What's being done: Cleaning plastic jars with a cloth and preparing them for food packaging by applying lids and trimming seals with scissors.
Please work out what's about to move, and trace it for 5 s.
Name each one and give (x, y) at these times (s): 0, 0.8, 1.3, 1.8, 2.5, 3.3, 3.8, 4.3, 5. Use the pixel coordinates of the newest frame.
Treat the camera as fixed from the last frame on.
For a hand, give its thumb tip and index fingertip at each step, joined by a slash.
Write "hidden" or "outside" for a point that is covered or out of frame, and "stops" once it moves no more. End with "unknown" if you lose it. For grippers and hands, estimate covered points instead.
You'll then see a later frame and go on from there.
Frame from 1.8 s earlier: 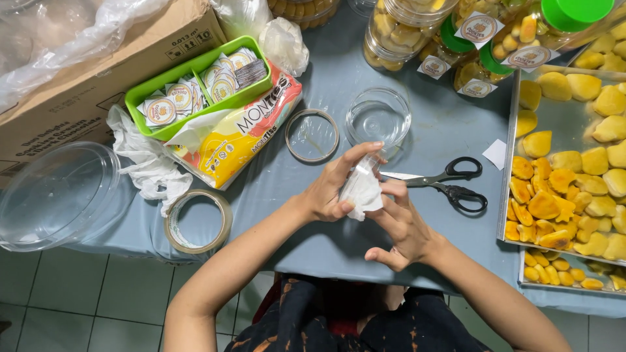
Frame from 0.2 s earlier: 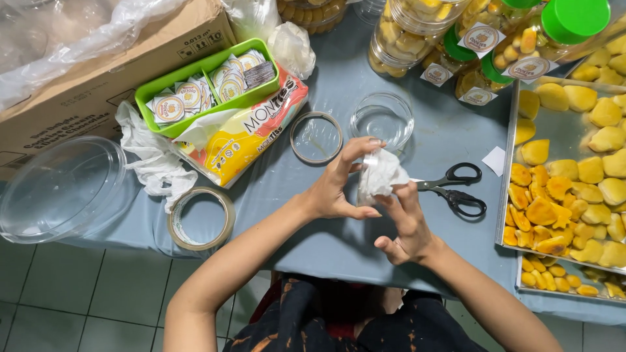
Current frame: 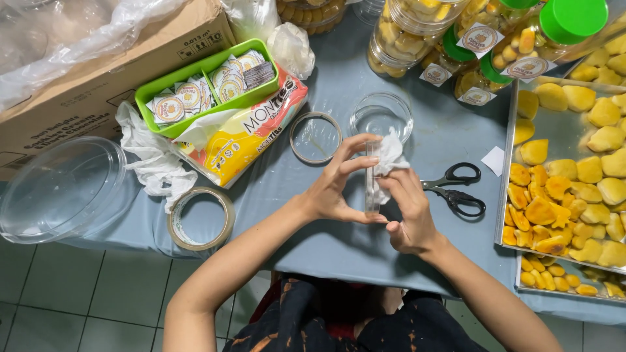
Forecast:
clear round plastic lid: (373, 179) (377, 167) (378, 159) (375, 160) (373, 177) (380, 170) (377, 165) (376, 177) (375, 175)
small crumpled white tissue: (389, 159) (363, 185) (356, 184) (352, 182) (398, 163) (373, 192) (374, 190) (379, 183) (385, 177)
left hand: (386, 222)/(376, 153) (387, 201)/(369, 138) (380, 199)/(361, 148) (381, 177)/(362, 128) (388, 198)/(376, 142) (394, 208)/(375, 151) (391, 203)/(363, 155) (395, 218)/(371, 171) (391, 211)/(377, 150)
right hand: (391, 233)/(378, 187) (367, 202)/(362, 206) (354, 223)/(352, 204) (358, 225)/(356, 200) (391, 176)/(393, 167) (379, 206)/(369, 203) (378, 206)/(374, 204) (386, 201)/(373, 193) (389, 194)/(382, 192)

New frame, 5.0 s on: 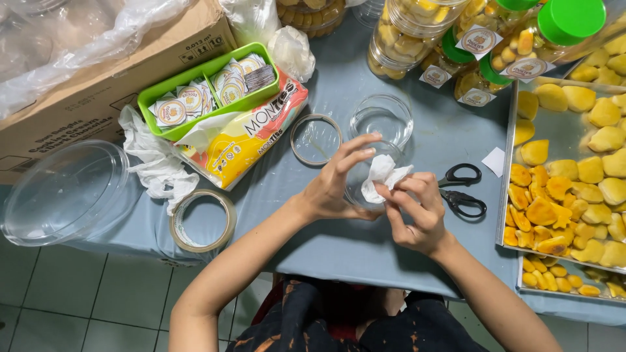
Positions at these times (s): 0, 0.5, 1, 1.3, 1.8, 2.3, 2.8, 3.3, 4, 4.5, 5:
clear round plastic lid: (375, 176) (375, 182) (329, 127) (330, 124) (324, 133) (328, 124) (326, 131) (320, 131) stops
small crumpled white tissue: (384, 177) (378, 178) (416, 155) (423, 142) (430, 141) (438, 151) stops
small clear round plastic container: (381, 123) (381, 123) (381, 123) (381, 123) (381, 123) (398, 140) (390, 140) (387, 138) (377, 106) stops
small green-lidded cookie jar with label: (540, 41) (540, 41) (540, 41) (540, 41) (540, 41) (540, 41) (540, 41) (541, 37) (434, 185) (388, 180) (389, 180)
left hand: (391, 211)/(376, 151) (387, 221)/(372, 150) (360, 143)/(316, 145) (359, 143)/(323, 146) (348, 147)/(324, 122) (348, 142)/(331, 102) (347, 155)/(336, 111) (382, 174)/(389, 168) (382, 234)/(388, 149) (391, 204)/(394, 159) (394, 204)/(397, 161)
right hand: (389, 195)/(382, 193) (386, 197)/(377, 196) (425, 167)/(417, 164) (424, 162)/(427, 156) (431, 160)/(437, 148) (395, 168)/(406, 142) (403, 163)/(425, 137) (518, 58)/outside (436, 198)/(440, 145) (404, 175)/(411, 146) (396, 192)/(402, 158)

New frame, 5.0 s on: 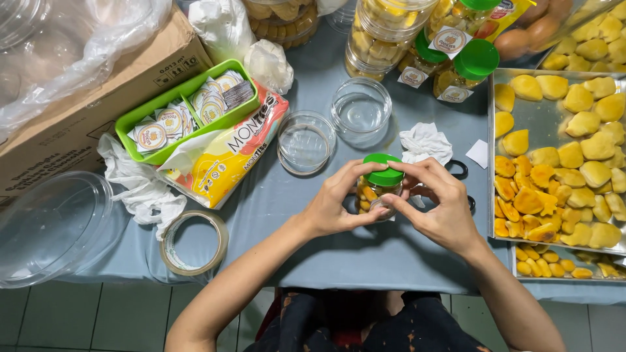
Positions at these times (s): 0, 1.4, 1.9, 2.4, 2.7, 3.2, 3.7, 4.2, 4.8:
black-handled scissors: (442, 187) (442, 187) (441, 190) (439, 195) (447, 218) (528, 204) (504, 195) (487, 194) (475, 207)
small piece of clear tape: hidden hidden hidden hidden hidden hidden hidden (87, 103) (97, 115)
left hand: (386, 209)/(386, 166) (375, 206)/(384, 178) (333, 165)/(339, 146) (325, 160)/(313, 140) (337, 155)/(316, 137) (85, 110)/(66, 132) (75, 98)/(45, 116) (78, 98)/(48, 110) (96, 121)/(64, 124)
right hand: (387, 196)/(390, 162) (389, 200)/(390, 166) (439, 207)/(444, 189) (444, 218)/(460, 195) (457, 243)/(473, 219) (513, 271)/(549, 217) (486, 256)/(523, 202) (474, 247)/(508, 205) (461, 252)/(489, 213)

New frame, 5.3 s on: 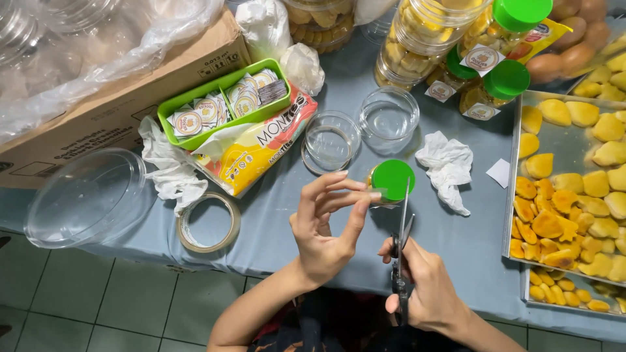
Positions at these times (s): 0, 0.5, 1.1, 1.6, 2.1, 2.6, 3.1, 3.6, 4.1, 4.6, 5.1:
small piece of clear tape: (376, 193) (397, 207) (391, 204) (385, 201) (377, 197) (381, 191) (383, 199) (387, 198) (370, 213) (368, 211) (367, 207)
left hand: (364, 203)/(345, 179) (394, 217)/(370, 191) (385, 214)/(360, 192) (380, 212)/(356, 191) (376, 207)/(352, 187) (383, 201)/(355, 176) (379, 208)/(356, 186) (374, 217)/(359, 165) (367, 216)/(367, 214) (367, 208)/(359, 208) (364, 199)/(358, 204)
right hand: (392, 302)/(383, 256) (394, 309)/(390, 272) (388, 307)/(394, 276) (381, 305)/(396, 275) (380, 297)/(405, 278) (377, 283)/(407, 276) (375, 280)/(410, 257) (379, 287)/(423, 264) (383, 279)/(422, 256) (382, 279)/(432, 260) (381, 281)/(424, 259)

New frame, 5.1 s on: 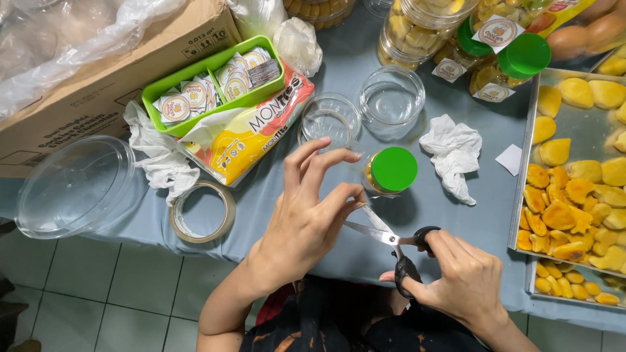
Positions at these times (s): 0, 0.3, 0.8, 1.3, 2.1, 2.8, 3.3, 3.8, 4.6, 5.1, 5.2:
black-handled scissors: (395, 241) (404, 242) (394, 249) (397, 247) (402, 252) (425, 270) (426, 279) (458, 181) (447, 173) stops
small piece of clear tape: (362, 199) (365, 206) (386, 199) (389, 199) (370, 192) (399, 215) (399, 215) (377, 193) (411, 244) hidden hidden
left hand: (359, 191)/(353, 196) (359, 205)/(358, 207) (377, 204)/(379, 207) (382, 208)/(383, 208) (363, 198)/(367, 199) (390, 216)/(364, 160) (393, 219)/(364, 165) (367, 200)/(328, 167) (401, 235)/(380, 319) (397, 201)/(377, 156) (399, 189)/(377, 149)
right hand: (378, 273)/(424, 251) (386, 290)/(422, 253) (379, 303)/(396, 266) (379, 293)/(397, 260) (386, 301)/(398, 267) (490, 315)/(422, 318) (494, 327)/(389, 235) (441, 215)/(478, 206) (420, 238)/(412, 235) (441, 193)/(439, 182) (430, 194)/(429, 182)

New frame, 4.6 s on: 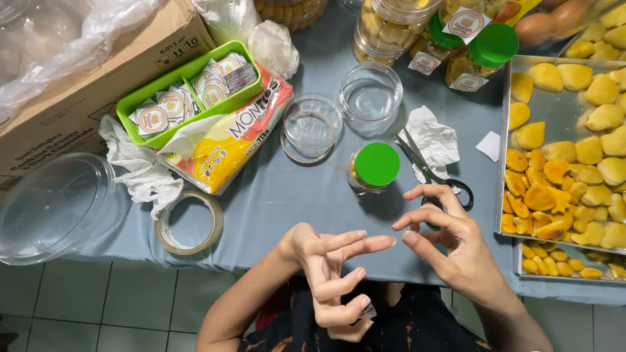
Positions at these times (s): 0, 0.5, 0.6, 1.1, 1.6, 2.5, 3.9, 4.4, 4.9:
small green-lidded cookie jar with label: (374, 168) (373, 167) (372, 167) (366, 164) (368, 167) (367, 169) (397, 183) (406, 185) (402, 187)
small piece of clear tape: (395, 241) hidden hidden hidden (390, 193) (389, 188) hidden hidden hidden
left hand: (385, 233)/(368, 318) (380, 199)/(355, 156) (380, 187)/(354, 150) (378, 188)/(332, 132) (373, 194)/(332, 135) (378, 202)/(331, 148) (363, 184)/(363, 169) (363, 215)/(345, 180) (374, 227)/(362, 199)
right hand: (404, 234)/(396, 231) (421, 188)/(419, 177) (412, 189)/(409, 178) (388, 201)/(402, 179) (393, 193)/(401, 182) (393, 189)/(394, 186) (401, 197)/(411, 159) (412, 202)/(421, 163) (407, 206)/(418, 166)

